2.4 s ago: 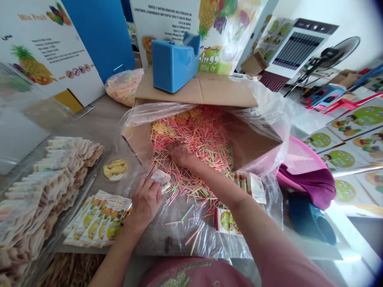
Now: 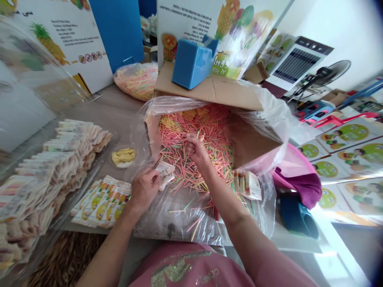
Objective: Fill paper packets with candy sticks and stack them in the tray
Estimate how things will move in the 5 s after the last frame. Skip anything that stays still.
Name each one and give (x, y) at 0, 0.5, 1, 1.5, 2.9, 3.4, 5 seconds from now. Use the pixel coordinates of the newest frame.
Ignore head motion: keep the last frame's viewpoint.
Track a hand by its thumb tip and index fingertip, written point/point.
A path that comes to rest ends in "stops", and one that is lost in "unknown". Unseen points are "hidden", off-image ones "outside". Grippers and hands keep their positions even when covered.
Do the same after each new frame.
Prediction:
fruit-print paper packet: (165, 171) (166, 171) (171, 170) (172, 173) (127, 209) stops
bunch of candy sticks: (197, 138) (193, 147) (186, 160) (176, 168) hidden hidden hidden
left hand: (158, 176)/(161, 177) (171, 177)/(168, 177) (181, 171)/(177, 169) (182, 181)/(180, 179) (165, 183)/(166, 182) (162, 176)/(165, 178) (155, 176)/(157, 181)

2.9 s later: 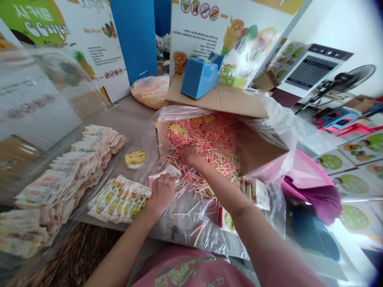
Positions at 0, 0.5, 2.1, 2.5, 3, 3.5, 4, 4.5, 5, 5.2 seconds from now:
fruit-print paper packet: (171, 173) (171, 173) (169, 172) (172, 170) (186, 179) (184, 179) (175, 184) (157, 192) (136, 202) (136, 202)
bunch of candy sticks: hidden (187, 138) (187, 141) (206, 148) (202, 170) (194, 172) hidden hidden hidden hidden
left hand: (171, 185)/(173, 185) (169, 179)/(171, 181) (163, 178)/(164, 183) (180, 176)/(177, 176) (193, 180)/(190, 180) (191, 179)/(187, 178) (194, 183)/(189, 184) (158, 194)/(159, 182) (169, 182)/(172, 183) (172, 183)/(174, 179)

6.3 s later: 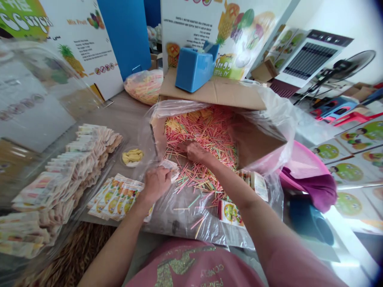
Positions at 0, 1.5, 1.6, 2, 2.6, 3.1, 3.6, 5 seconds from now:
fruit-print paper packet: (169, 168) (169, 168) (169, 168) (169, 168) (169, 168) (177, 167) (185, 166) (133, 201)
bunch of candy sticks: hidden hidden hidden (196, 134) (181, 145) (206, 146) (192, 162) hidden
left hand: (170, 172)/(169, 177) (163, 175)/(166, 179) (164, 175)/(166, 178) (167, 175)/(167, 180) (171, 173)/(170, 177) (186, 169)/(182, 170) (194, 170)/(191, 166) (165, 178)/(169, 179)
right hand: (188, 152)/(179, 149) (180, 153)/(179, 152) unknown

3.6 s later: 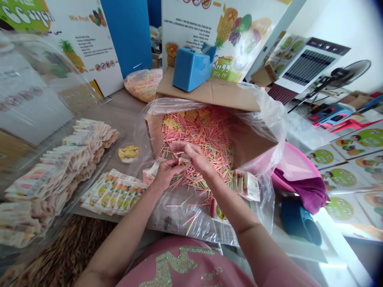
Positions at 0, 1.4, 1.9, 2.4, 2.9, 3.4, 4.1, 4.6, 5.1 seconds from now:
fruit-print paper packet: (178, 163) (126, 196) (126, 196) (126, 196) (126, 196) (126, 196) (126, 196) hidden hidden
fruit-print paper packet: hidden (164, 166) (164, 166) (164, 166) (164, 166) (163, 165) (159, 165) (135, 194) (124, 194)
bunch of candy sticks: hidden hidden (201, 129) (189, 142) (185, 149) (175, 160) (167, 160) hidden hidden
left hand: (187, 168)/(185, 164) (160, 176)/(163, 177) (164, 178)/(167, 178) (162, 170)/(165, 173) (161, 172)/(161, 177) (168, 170)/(166, 170) (174, 168)/(172, 168) (139, 194)/(141, 186) (165, 178)/(168, 178)

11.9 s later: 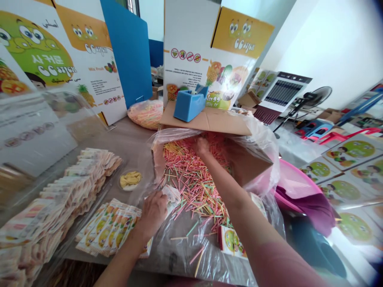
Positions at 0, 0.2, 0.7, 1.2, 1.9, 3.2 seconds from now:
fruit-print paper packet: (171, 196) (171, 196) (171, 196) (170, 198) (178, 200) (172, 201)
bunch of candy sticks: hidden (200, 144) (190, 158) (181, 169) (190, 193) hidden
left hand: (162, 203)/(166, 205) (162, 202)/(166, 206) (160, 199)/(162, 204) (163, 198)/(160, 204) (187, 198)/(181, 199) (180, 203)/(180, 201)
right hand: (190, 139)/(189, 140) (197, 145)/(197, 149) (187, 152)/(188, 159) (187, 168)/(178, 170) (196, 180)/(179, 191) (175, 191)/(163, 199)

